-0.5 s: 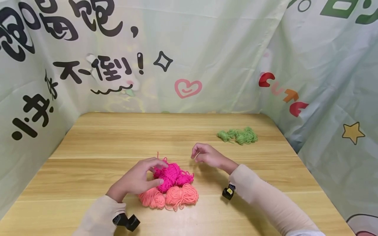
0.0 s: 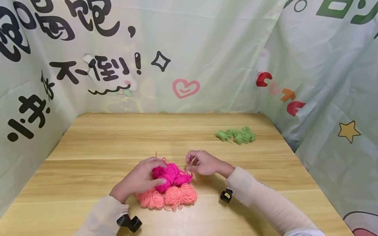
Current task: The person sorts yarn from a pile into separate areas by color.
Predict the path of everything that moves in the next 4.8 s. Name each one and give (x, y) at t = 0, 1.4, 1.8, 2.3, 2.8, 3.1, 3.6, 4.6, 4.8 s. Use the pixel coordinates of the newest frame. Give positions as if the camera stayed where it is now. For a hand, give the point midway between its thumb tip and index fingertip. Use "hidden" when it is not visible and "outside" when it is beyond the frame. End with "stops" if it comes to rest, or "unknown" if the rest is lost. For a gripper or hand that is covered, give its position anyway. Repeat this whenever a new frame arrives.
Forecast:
coral yarn bundle: (180, 196) (179, 196) (178, 194) (178, 195) (178, 195) (178, 195) (178, 193) (178, 186) (178, 184)
left hand: (169, 176) (160, 199) (161, 193) stops
right hand: (190, 167) (184, 191) (184, 190) (181, 196) (183, 195) (183, 194) (183, 193) (183, 185) (183, 182)

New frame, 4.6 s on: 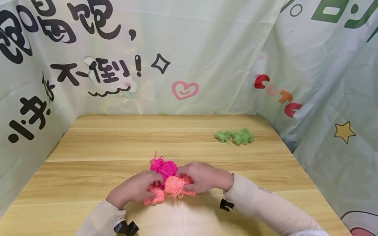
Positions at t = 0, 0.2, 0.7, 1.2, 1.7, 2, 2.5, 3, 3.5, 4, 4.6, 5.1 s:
coral yarn bundle: (178, 186) (178, 184) (179, 179) (181, 176) (181, 173) (182, 169) (181, 165) (181, 162) (182, 158) (184, 154) (186, 152) (186, 150)
right hand: (182, 185) (182, 183) (184, 178) (184, 173) (184, 170) (185, 167) (184, 163) (184, 160) (185, 156) (186, 153) (189, 151) (189, 149)

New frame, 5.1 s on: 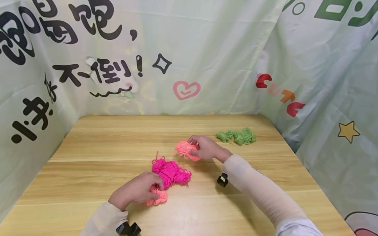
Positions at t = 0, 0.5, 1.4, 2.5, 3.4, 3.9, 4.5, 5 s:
coral yarn bundle: (188, 150) (189, 148) (191, 144) stops
coral yarn bundle: (158, 195) (157, 196) (158, 195) (157, 195) (156, 198) (156, 200) (162, 186) (166, 172)
left hand: (163, 196) (163, 196) (163, 196) (164, 197) (159, 203) (159, 203) (169, 186) (176, 170)
right hand: (191, 149) (192, 146) (195, 144) (195, 139) stops

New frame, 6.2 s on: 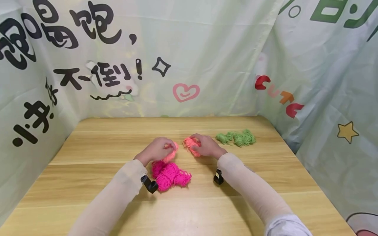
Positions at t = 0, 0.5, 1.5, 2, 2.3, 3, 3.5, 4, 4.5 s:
coral yarn bundle: (171, 153) (173, 146) (183, 146) stops
left hand: (177, 151) (180, 142) (186, 146) (188, 146) (188, 146) (187, 144) (183, 141) (179, 140) (176, 145)
right hand: (193, 143) (193, 142) (193, 140) (194, 140) (194, 140) (195, 140) (197, 138) (197, 136) (194, 138)

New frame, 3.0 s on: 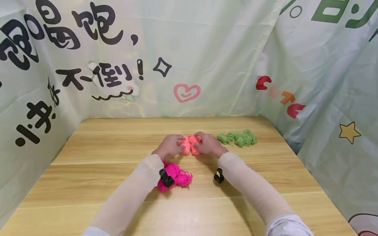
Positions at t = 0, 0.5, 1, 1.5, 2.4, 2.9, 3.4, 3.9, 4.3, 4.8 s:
left hand: (188, 144) (184, 141) (180, 141) (177, 145) (170, 151) (167, 161) (166, 167) (166, 169) (165, 171) (163, 170)
right hand: (196, 140) (198, 138) (198, 136) (195, 139) (188, 149) (185, 157) (180, 162) (175, 167) (174, 171) (174, 172)

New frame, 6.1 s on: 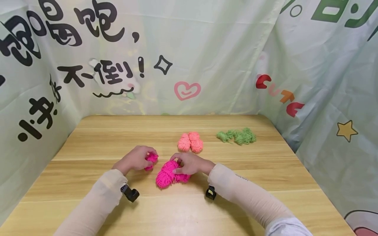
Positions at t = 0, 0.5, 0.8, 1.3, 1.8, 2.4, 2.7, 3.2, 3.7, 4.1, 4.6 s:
small magenta yarn bundle: (151, 160) (147, 157) (144, 156) (141, 155) (137, 153) (133, 153) (131, 153) (129, 153) (126, 151) (124, 151) (122, 150)
large magenta yarn bundle: (167, 174) (167, 174) (167, 174) (167, 175) (167, 174) (166, 175) (165, 172) (160, 162) (156, 155) (154, 151) (151, 149)
left hand: (157, 162) (153, 159) (151, 157) (147, 156) (143, 155) (139, 154) (137, 154) (135, 154) (133, 152) (130, 151) (129, 151)
right hand: (174, 168) (174, 168) (174, 168) (174, 168) (172, 168) (171, 172) (169, 172) (163, 161) (159, 154) (156, 149) (154, 148)

